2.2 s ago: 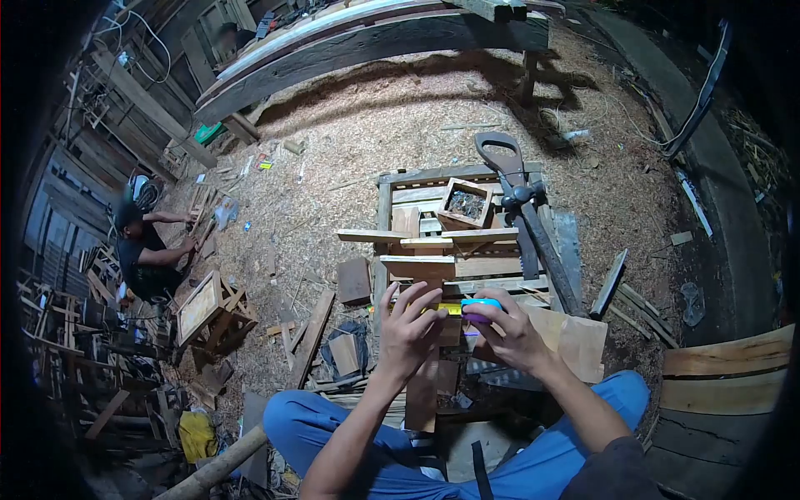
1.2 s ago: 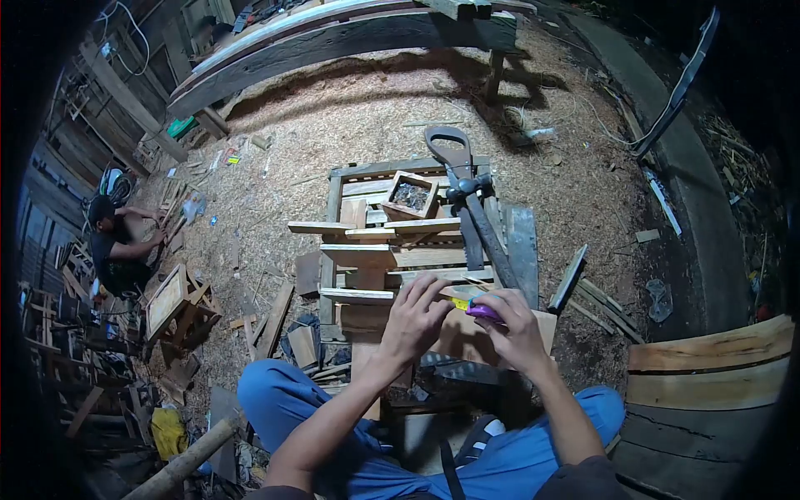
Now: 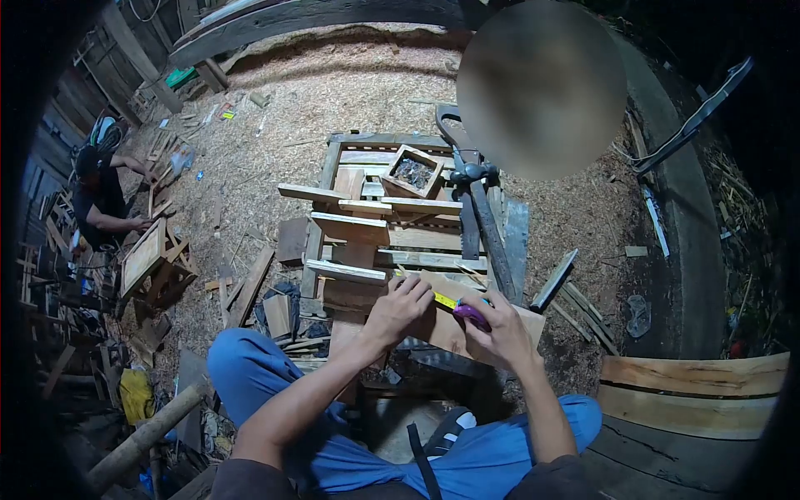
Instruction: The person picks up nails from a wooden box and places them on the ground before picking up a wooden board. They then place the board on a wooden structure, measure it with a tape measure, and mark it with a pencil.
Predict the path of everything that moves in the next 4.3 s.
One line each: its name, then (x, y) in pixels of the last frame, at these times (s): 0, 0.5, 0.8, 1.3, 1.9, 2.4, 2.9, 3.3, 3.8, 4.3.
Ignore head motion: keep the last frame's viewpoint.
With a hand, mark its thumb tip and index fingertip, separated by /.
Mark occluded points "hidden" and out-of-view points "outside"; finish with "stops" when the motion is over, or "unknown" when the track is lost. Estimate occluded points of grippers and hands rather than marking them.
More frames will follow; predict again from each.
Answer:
purple and teal tape measure: (470, 314) (469, 310) (470, 308) (483, 305) (500, 304) (482, 346) (480, 358) (483, 358) (473, 351) (474, 351)
thin plywood board: (465, 325) (465, 325) (465, 325) (465, 325) (465, 325) (475, 324) (471, 327) (483, 309) (475, 282) (488, 283)
left hand: (417, 307)/(426, 293) (420, 318)/(429, 298) (428, 336)/(426, 298) (437, 326)/(443, 289) (440, 323)/(440, 280) (425, 349)/(457, 283) (433, 360)/(460, 299) (454, 354)/(461, 290) (454, 334)/(431, 261) (462, 335)/(433, 260)
right hand: (467, 323)/(466, 299) (463, 327)/(459, 307) (462, 321)/(460, 303) (475, 319)/(473, 299) (491, 316)/(491, 297) (473, 342)/(482, 334) (472, 352)/(482, 351) (475, 355)/(483, 350) (464, 348)/(473, 344) (466, 348)/(476, 344)

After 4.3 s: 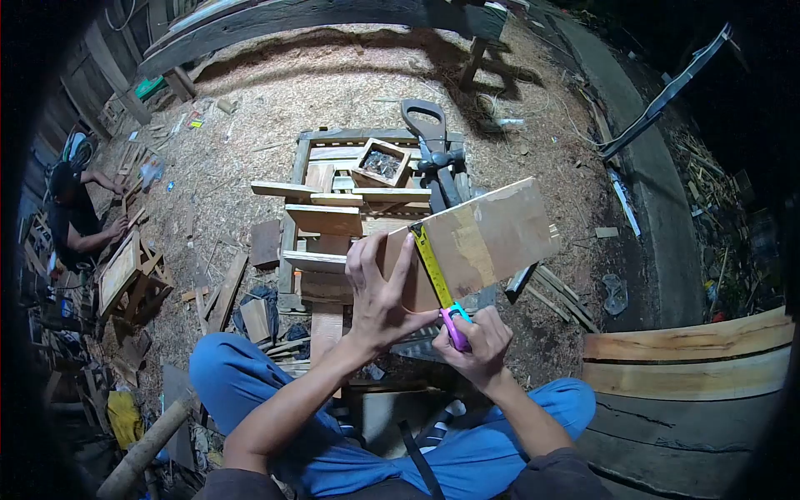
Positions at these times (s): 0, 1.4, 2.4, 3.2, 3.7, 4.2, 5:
purple and teal tape measure: (455, 326) (478, 316) (467, 309) (377, 258) (376, 258) (403, 242) (422, 257)
thin plywood board: (462, 250) (452, 282) (449, 283) (413, 282) stops
wooden shelf structure with crossbar: (326, 221) (326, 221) (326, 221) (326, 221) (326, 221) (319, 222) (304, 225)
left hand: (442, 312)/(407, 238) (432, 327)/(429, 256) (427, 317)/(420, 269) (280, 250)/(286, 239) (284, 251)/(289, 245) (293, 240)/(281, 211) (282, 247)/(285, 225)
right hand: (447, 325)/(456, 318) (468, 315)/(478, 308) (458, 308)/(466, 299) (378, 275)/(371, 257) (377, 276)/(368, 258) (397, 255)/(395, 233) (417, 269)/(418, 244)

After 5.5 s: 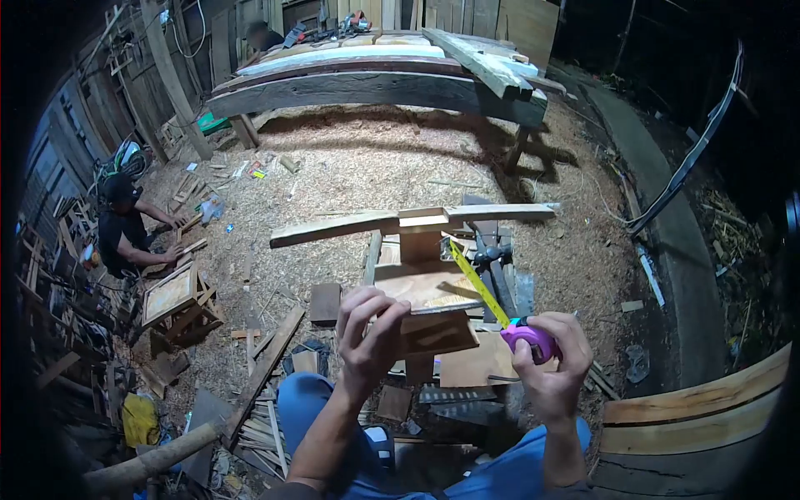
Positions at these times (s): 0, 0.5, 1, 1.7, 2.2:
purple and teal tape measure: (528, 340) (459, 298) (439, 313) (455, 342) (473, 345)
wooden shelf structure with crossbar: (422, 287) (423, 270) (420, 273) (433, 280) (445, 285)
left hand: (400, 308)/(403, 307) (409, 312)/(413, 295) (414, 323)/(410, 309) (428, 326)/(419, 307) (436, 331)/(431, 318)
right hand: (521, 342)/(532, 320) (441, 301)/(448, 274) (425, 315)/(424, 281) (444, 344)/(448, 314) (459, 348)/(464, 317)

